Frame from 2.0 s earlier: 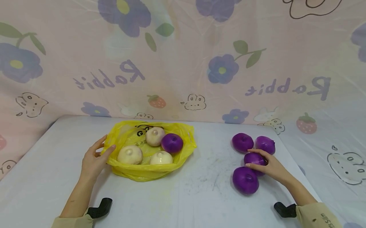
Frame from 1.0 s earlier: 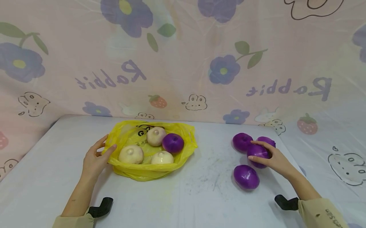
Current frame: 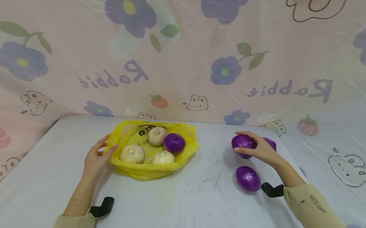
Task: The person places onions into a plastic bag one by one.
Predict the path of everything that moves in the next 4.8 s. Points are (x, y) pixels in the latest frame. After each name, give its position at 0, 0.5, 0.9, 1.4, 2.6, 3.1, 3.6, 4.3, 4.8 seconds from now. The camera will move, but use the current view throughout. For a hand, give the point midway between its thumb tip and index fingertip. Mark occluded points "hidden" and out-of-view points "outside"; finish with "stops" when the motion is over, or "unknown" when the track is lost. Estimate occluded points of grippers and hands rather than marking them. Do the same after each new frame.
purple onion: (243, 146) (231, 142) (219, 139) (207, 138) (171, 137) (159, 137) (149, 143) (150, 144) (147, 145)
right hand: (239, 142) (225, 140) (213, 138) (201, 137) (164, 136) (152, 137) (141, 142) (149, 141) (149, 144)

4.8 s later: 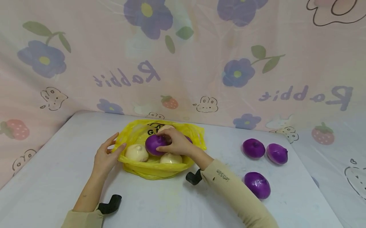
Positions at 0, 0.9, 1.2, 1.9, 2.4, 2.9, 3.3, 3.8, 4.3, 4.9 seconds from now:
right hand: (158, 144) (170, 136) (177, 134) (202, 133) (220, 133) (237, 133) (247, 134) (252, 140) (253, 145) (253, 143)

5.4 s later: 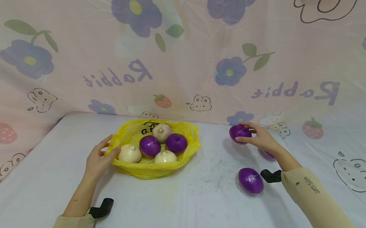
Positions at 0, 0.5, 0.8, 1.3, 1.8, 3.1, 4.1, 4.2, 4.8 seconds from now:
purple onion: (240, 134) (228, 129) (218, 127) (202, 123) (184, 124) (149, 126) (139, 131) (139, 131) (134, 135)
right hand: (241, 131) (229, 127) (219, 124) (204, 121) (184, 121) (149, 123) (137, 128) (136, 128) (141, 132)

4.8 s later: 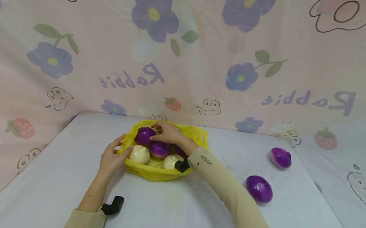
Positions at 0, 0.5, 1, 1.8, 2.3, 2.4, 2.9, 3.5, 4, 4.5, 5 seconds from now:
purple onion: (259, 189) (259, 189) (259, 189) (259, 189) (259, 189) (259, 189) (259, 189) (259, 189) (259, 189) (259, 189) (269, 190)
right hand: (151, 133) (161, 130) (173, 130) (192, 134) (207, 140) (210, 140) (224, 147) (239, 156) (250, 166) (256, 179) (258, 186)

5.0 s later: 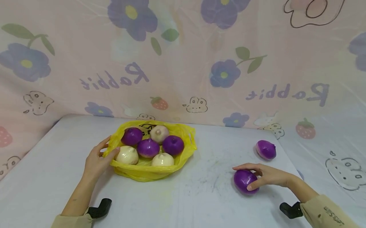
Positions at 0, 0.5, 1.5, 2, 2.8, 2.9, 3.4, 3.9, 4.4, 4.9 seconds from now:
purple onion: (246, 181) (239, 173) (216, 153) (206, 148) (177, 139) (173, 140) (158, 142) (146, 150) (143, 154) (142, 156)
right hand: (244, 179) (238, 171) (217, 150) (207, 145) (177, 136) (173, 136) (156, 139) (145, 147) (140, 154) (141, 154)

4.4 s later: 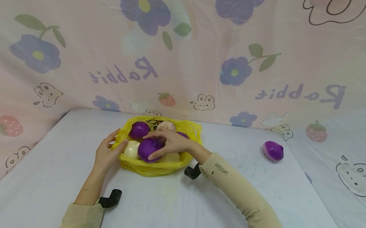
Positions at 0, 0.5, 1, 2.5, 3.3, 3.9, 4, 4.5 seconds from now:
right hand: (147, 150) (148, 150) (149, 153) (172, 141) (189, 139) (205, 138) (207, 139) (219, 140)

